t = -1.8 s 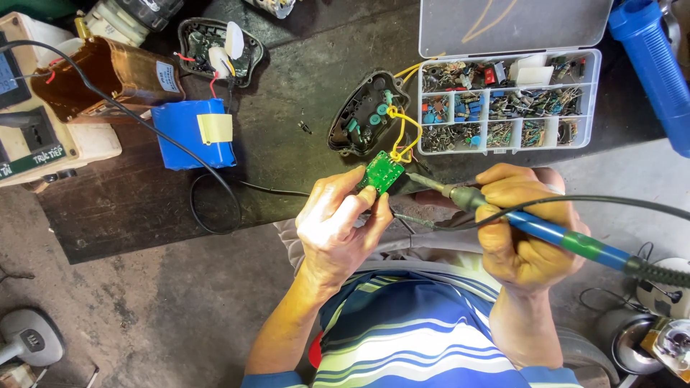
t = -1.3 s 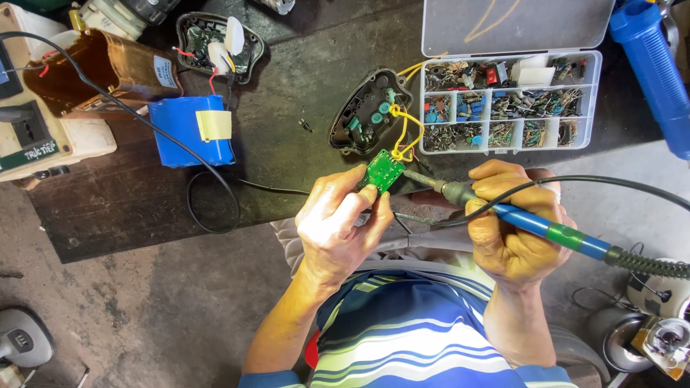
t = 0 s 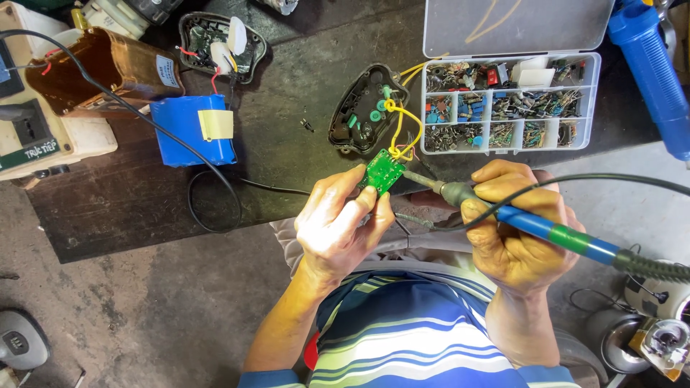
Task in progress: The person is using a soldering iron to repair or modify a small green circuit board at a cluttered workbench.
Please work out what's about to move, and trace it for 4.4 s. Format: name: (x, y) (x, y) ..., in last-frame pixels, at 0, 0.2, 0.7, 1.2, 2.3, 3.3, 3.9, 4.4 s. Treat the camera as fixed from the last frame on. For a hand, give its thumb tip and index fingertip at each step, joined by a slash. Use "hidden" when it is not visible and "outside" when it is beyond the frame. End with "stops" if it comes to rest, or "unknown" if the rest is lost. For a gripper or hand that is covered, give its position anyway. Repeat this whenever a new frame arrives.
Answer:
blue soldering iron: (523, 221) (521, 221) (598, 300) (522, 247) (514, 235) (516, 235) (512, 239) (512, 241)
right hand: (474, 229)/(498, 202) (467, 216)/(486, 196) (582, 306)/(599, 276) (465, 224)/(490, 218) (464, 210)/(483, 208) (463, 206)/(485, 208) (453, 218)/(480, 213) (450, 216)/(480, 213)

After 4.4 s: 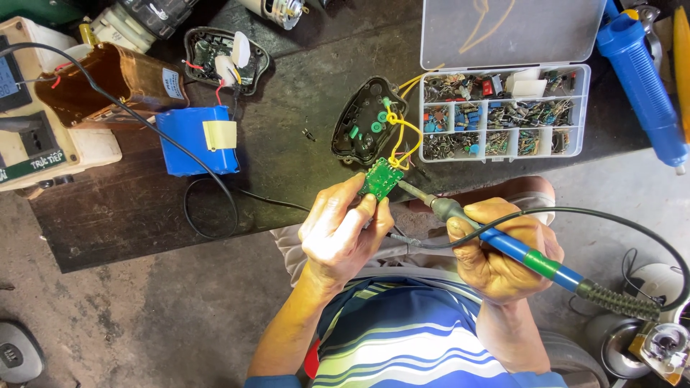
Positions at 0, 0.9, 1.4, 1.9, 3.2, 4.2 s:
blue soldering iron: (509, 246) (565, 286) (561, 274) (525, 249) (507, 242) (505, 244)
right hand: (449, 222)/(478, 219) (542, 276)/(546, 259) (528, 254)/(521, 268) (478, 229)/(493, 221) (464, 224)/(479, 217) (458, 225)/(475, 220)

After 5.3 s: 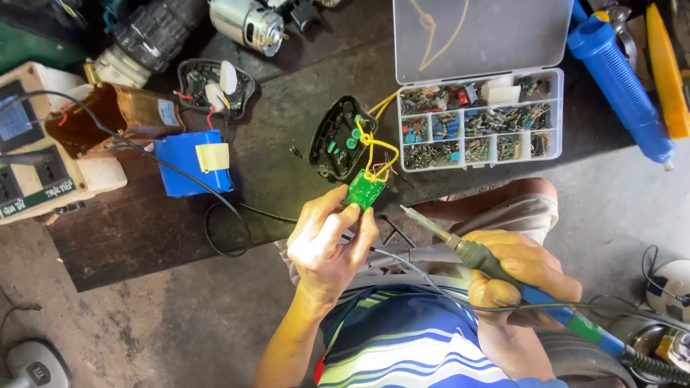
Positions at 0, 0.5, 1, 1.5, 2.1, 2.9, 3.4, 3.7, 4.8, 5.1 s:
blue soldering iron: (534, 296) (497, 258) (488, 251) (488, 250) (487, 251) (501, 275) (529, 304) (519, 281) (484, 256) (482, 254)
right hand: (505, 297)/(522, 266) (456, 241)/(470, 228) (444, 234)/(460, 222) (446, 234)/(461, 224) (443, 230)/(459, 222) (464, 271)/(465, 254) (499, 295)/(508, 281) (489, 278)/(497, 253) (441, 242)/(454, 226) (440, 240)/(453, 227)

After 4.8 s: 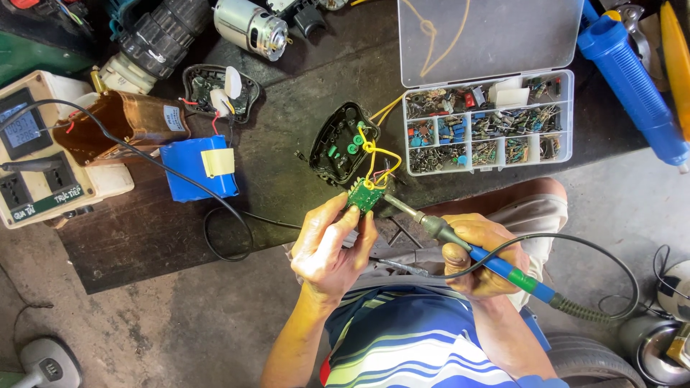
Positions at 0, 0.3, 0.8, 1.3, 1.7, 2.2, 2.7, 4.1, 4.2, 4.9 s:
blue soldering iron: (493, 263) (491, 262) (491, 260) (494, 263) (525, 290) (525, 290) (495, 271) (483, 253) (475, 255) (425, 272)
small green circuit board: (365, 195) (364, 194) (365, 193) (366, 196) (364, 194) (362, 194) (361, 195) (351, 206) (352, 211) (358, 222)
left hand: (366, 211)/(360, 212) (365, 210)/(358, 212) (364, 209)/(358, 211) (366, 210)/(359, 213) (369, 213)/(356, 212) (364, 211)/(354, 213) (363, 211)/(356, 213) (338, 214)/(336, 209) (337, 219)/(336, 217) (344, 233)/(343, 236)
right hand: (450, 249)/(462, 232) (449, 247)/(461, 233) (449, 246)/(460, 231) (452, 250)/(465, 237) (496, 279)/(500, 258) (492, 283)/(493, 258) (454, 261)/(466, 243) (459, 256)/(477, 244) (460, 287)/(467, 253) (371, 265)/(406, 265)

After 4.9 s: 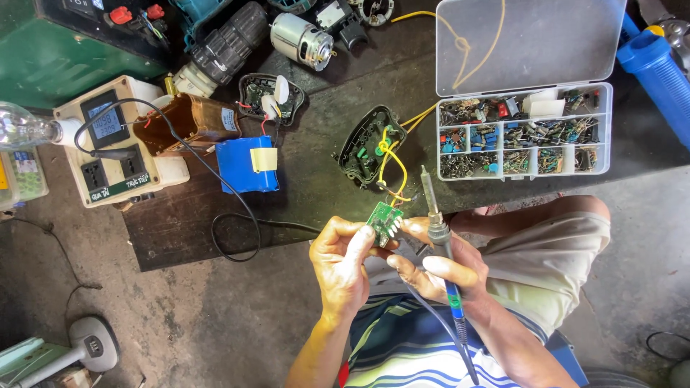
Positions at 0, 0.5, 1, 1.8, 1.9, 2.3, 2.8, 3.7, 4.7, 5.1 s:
blue soldering iron: (446, 269) (475, 273) (492, 267) (506, 267) (505, 272) (512, 281) (606, 253) (625, 290) (597, 279) (582, 265)
small green circuit board: (384, 221) (374, 206) (372, 210) (385, 214) (381, 213) (388, 212) (391, 207) (391, 207) (391, 207) (398, 205)
left hand: (370, 230)/(369, 233) (356, 210)/(353, 215) (353, 210)/(357, 214) (382, 236)/(363, 202) (375, 232)/(360, 202) (377, 226)/(367, 205) (359, 229)/(348, 210) (308, 248)/(274, 244) (360, 268)/(314, 262) (405, 227)/(382, 204)
right hand: (394, 260)/(428, 260) (494, 320)/(459, 281) (483, 272)/(470, 257) (466, 270)/(474, 250) (473, 278)/(479, 256) (460, 274)/(480, 256) (569, 262)/(564, 250) (647, 290)/(621, 286) (596, 280)/(583, 267) (560, 264)/(553, 247)

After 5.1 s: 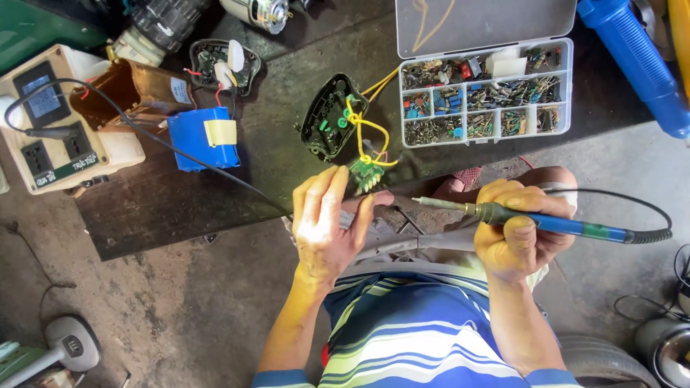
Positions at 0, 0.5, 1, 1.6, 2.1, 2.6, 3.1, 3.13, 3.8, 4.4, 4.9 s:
blue soldering iron: (542, 222) (505, 232) (452, 224) (446, 223) (444, 225) (436, 211) (439, 192) (441, 192) (457, 190) (453, 191) (446, 192)
left hand: (369, 195)/(345, 172) (368, 192)/(350, 170) (353, 191)/(343, 177) (352, 190)/(341, 179) (350, 189)/(339, 179) (352, 191)/(337, 179) (349, 190)/(335, 179) (348, 190)/(335, 179) (350, 191)/(336, 179) stops
right hand: (521, 223)/(516, 208) (463, 226)/(477, 209) (406, 203)/(423, 197) (401, 202)/(418, 196) (397, 201)/(415, 197) (388, 193)/(405, 185) (386, 177)/(405, 171) (388, 177)/(408, 171) (396, 181)/(426, 171) (392, 184)/(423, 170) (386, 182)/(417, 171)

